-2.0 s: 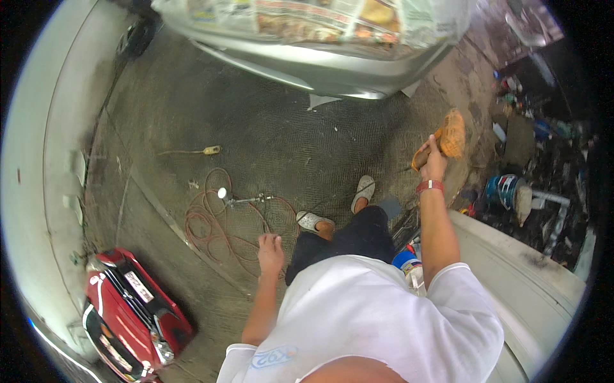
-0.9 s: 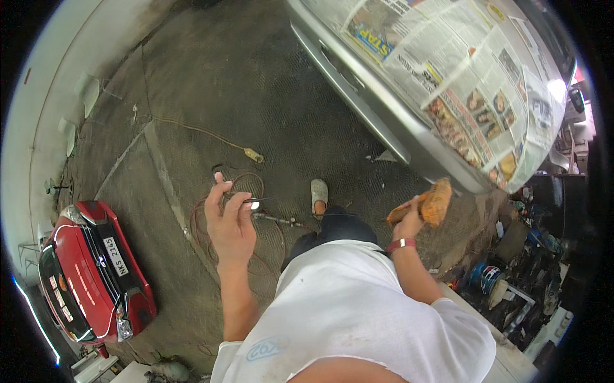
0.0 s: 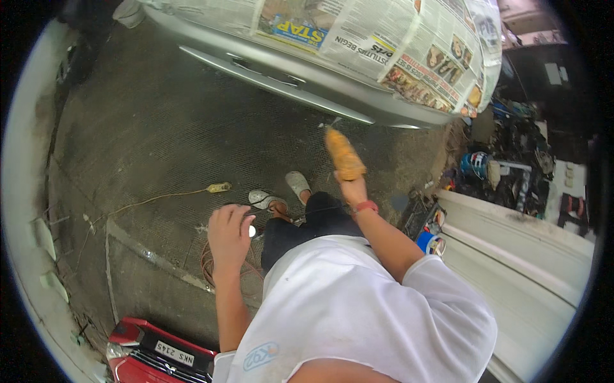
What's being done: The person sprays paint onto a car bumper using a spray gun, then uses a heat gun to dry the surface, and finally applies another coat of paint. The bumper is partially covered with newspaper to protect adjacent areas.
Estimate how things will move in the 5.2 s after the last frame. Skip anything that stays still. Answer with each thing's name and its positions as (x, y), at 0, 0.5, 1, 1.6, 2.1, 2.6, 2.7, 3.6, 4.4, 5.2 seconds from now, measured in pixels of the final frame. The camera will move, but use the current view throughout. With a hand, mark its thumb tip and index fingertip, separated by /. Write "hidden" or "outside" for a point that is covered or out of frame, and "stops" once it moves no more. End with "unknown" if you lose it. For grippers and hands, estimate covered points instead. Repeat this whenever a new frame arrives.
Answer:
orange heat gun: (344, 156) (412, 170) (429, 160) (436, 175) (472, 166) (489, 125) (490, 118) (428, 134) (454, 139) (415, 160)
black power cord: (264, 202) hidden hidden (356, 199) (370, 189) (385, 221) (388, 221) (392, 207) (388, 239) (367, 271)
left hand: (250, 218)/(246, 210) (254, 217)/(250, 213) (318, 220)/(312, 216) (348, 210)/(342, 206) (365, 195)/(357, 195) (386, 224)/(377, 226) (389, 223)/(381, 225) (399, 226)/(390, 228) (389, 250)/(382, 250) (355, 290)/(352, 287)
right hand: (337, 171)/(344, 160) (400, 172)/(396, 175) (426, 173)/(425, 169) (433, 186)/(430, 182) (468, 167)/(463, 168) (490, 133)/(483, 133) (490, 124)/(483, 124) (424, 136)/(420, 140) (446, 143)/(445, 142) (408, 171)/(412, 162)

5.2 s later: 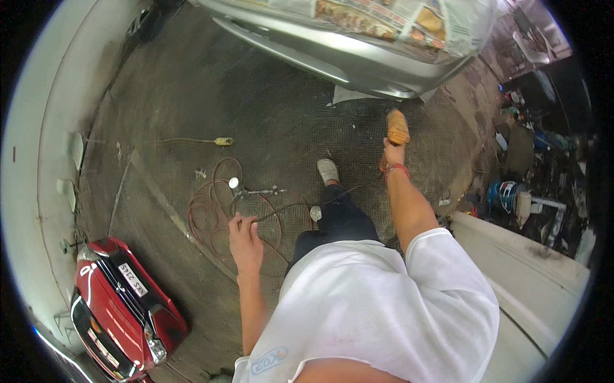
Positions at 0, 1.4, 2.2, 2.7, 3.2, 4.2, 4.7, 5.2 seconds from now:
orange heat gun: (396, 129) (232, 60) (206, 45) (187, 36) (236, 55) (184, 20) (175, 12) outside
black power cord: (278, 211) (121, 106) (114, 74) (111, 59) (140, 63) (124, 64) (112, 68) (115, 59)
yellow extension cord with socket: (224, 142) (224, 142) (130, 40) (131, 27) (137, 41) (139, 36) (186, 105) (186, 105)
left hand: (255, 225)/(253, 219) (108, 95)/(113, 85) (101, 60)/(104, 55) (102, 49)/(105, 46) (121, 59)/(122, 57) (104, 54)/(104, 54) (95, 58)/(95, 59) (109, 40)/(110, 40)
right hand: (384, 138)/(394, 134) (219, 70)/(226, 67) (193, 47)/(203, 46) (172, 41)/(183, 38) (227, 53)/(231, 56) (167, 26)/(173, 27) (166, 16)/(169, 16) outside

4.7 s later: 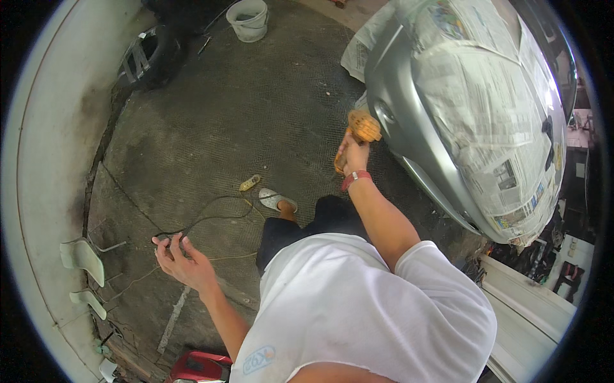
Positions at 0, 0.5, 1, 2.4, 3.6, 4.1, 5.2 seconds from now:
orange heat gun: (363, 128) (370, 44) (276, 70) (179, 158) stops
metal paint spray gun: hidden hidden hidden (383, 295) (383, 295) (383, 295) (364, 286)
red air hose: (336, 302) (336, 302) (336, 302) (336, 302) (336, 302) (336, 302) (369, 306)
black power cord: (201, 217) (178, 180) (161, 148) (180, 157) hidden hidden hidden
left hand: (183, 239)/(177, 235) (173, 155)/(171, 152) (144, 133)/(143, 132) (198, 209)/(197, 204) (310, 277)/(310, 268) (335, 335)/(337, 329) (344, 337)/(344, 331)
right hand: (347, 133)/(351, 132) (356, 55)/(378, 52) (272, 74)/(280, 72) (244, 191)/(246, 186) (302, 322)/(305, 321) (357, 317)/(360, 315) (361, 293)/(363, 290)

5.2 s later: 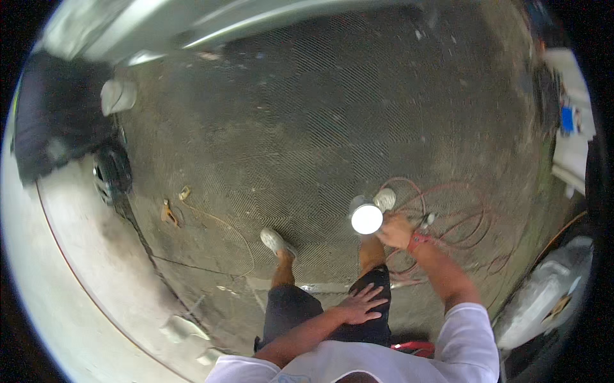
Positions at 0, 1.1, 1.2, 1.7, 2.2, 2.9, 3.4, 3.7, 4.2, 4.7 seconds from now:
metal paint spray gun: (372, 219) (94, 143) (83, 131) (92, 96) (120, 97) (178, 99) (171, 96) (169, 101) (158, 121) (179, 92)
red air hose: (451, 218) (359, 234) (347, 228) (240, 146) (220, 151) (241, 153) (237, 152) (238, 151) (216, 136) (188, 139)
left hand: (379, 316)/(384, 302) (124, 218)/(126, 214) (109, 202)/(110, 199) (80, 148)/(80, 149) (118, 104)/(124, 109) (162, 102)/(165, 103) (155, 101)/(159, 102) (156, 104)/(160, 105) (155, 108)/(157, 124) (163, 112)/(167, 112)
right hand: (378, 231)/(380, 226) (104, 160)/(106, 148) (95, 148)/(94, 136) (89, 108)/(100, 99) (117, 98)/(125, 90) (162, 103)/(168, 92) (155, 101)/(160, 90) (151, 105)/(159, 93) (133, 123)/(143, 104) (152, 94)/(165, 81)

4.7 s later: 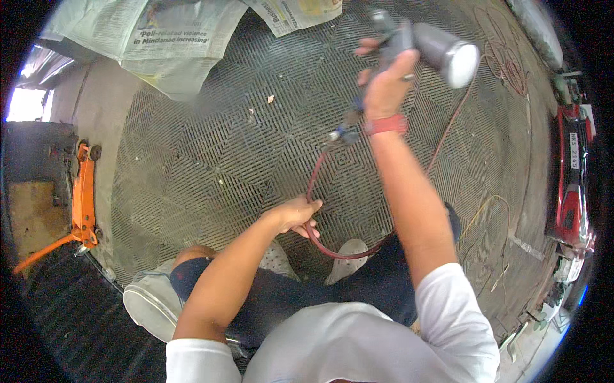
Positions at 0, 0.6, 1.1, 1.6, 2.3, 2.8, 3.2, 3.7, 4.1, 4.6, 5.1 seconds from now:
metal paint spray gun: (408, 46) (336, 28) (449, 16) (350, 27) (293, 34) (425, 58) (303, 32) (431, 20) (482, 5) (382, 6) (298, 3)
red air hose: (321, 246) (330, 220) (348, 200) (328, 215) (312, 218) (328, 218) (317, 232) (366, 223) (384, 199) (338, 238) (325, 249)
left hand: (322, 200)/(313, 207) (329, 190)/(305, 177) (354, 170)/(321, 144) (295, 102)/(301, 98) (285, 103)/(301, 101) (371, 109)/(385, 113) (296, 116)/(310, 107) (334, 119)/(351, 116) (327, 122)/(347, 120) (330, 102)/(346, 98) (314, 106)/(326, 105)
right hand: (413, 48)/(382, 32) (342, 32)/(313, 29) (458, 9)/(430, 0) (358, 27)/(326, 30) (293, 35)/(270, 49) (428, 55)/(394, 44) (298, 35)/(275, 50) (443, 19)/(409, 18) outside (394, 5)/(352, 10) outside/(263, 23)

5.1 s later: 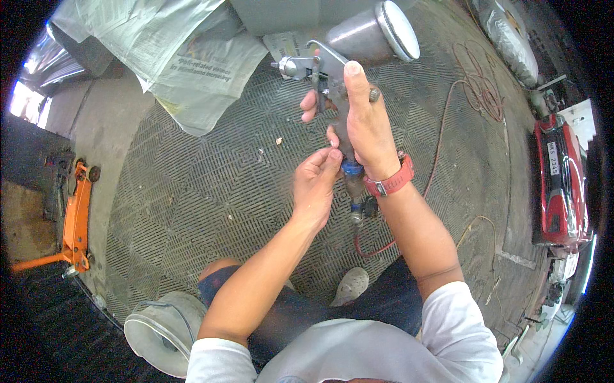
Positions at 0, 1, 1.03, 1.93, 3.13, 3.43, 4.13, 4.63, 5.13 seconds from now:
metal paint spray gun: (338, 65) (458, 52) (454, 54) (465, 57) (447, 22) (516, 60) outside (527, 25) hidden
red air hose: (366, 255) (386, 244) (387, 248) (394, 259) (392, 259) (403, 246) (361, 281) (406, 256) (386, 283)
left hand: (340, 149)/(346, 148) (362, 161)/(357, 149) (358, 158)/(354, 146) (329, 130)/(335, 127) (328, 130)/(334, 126) (325, 129)/(332, 126) (326, 127)/(332, 124) (320, 128)/(327, 124) (320, 126)/(327, 123)
right hand: (353, 60)/(313, 79) (473, 46)/(446, 47) (467, 49)/(438, 50) (477, 59)/(442, 58) (459, 24)/(416, 26) (525, 59)/(490, 54) outside (539, 24)/(497, 19) unknown

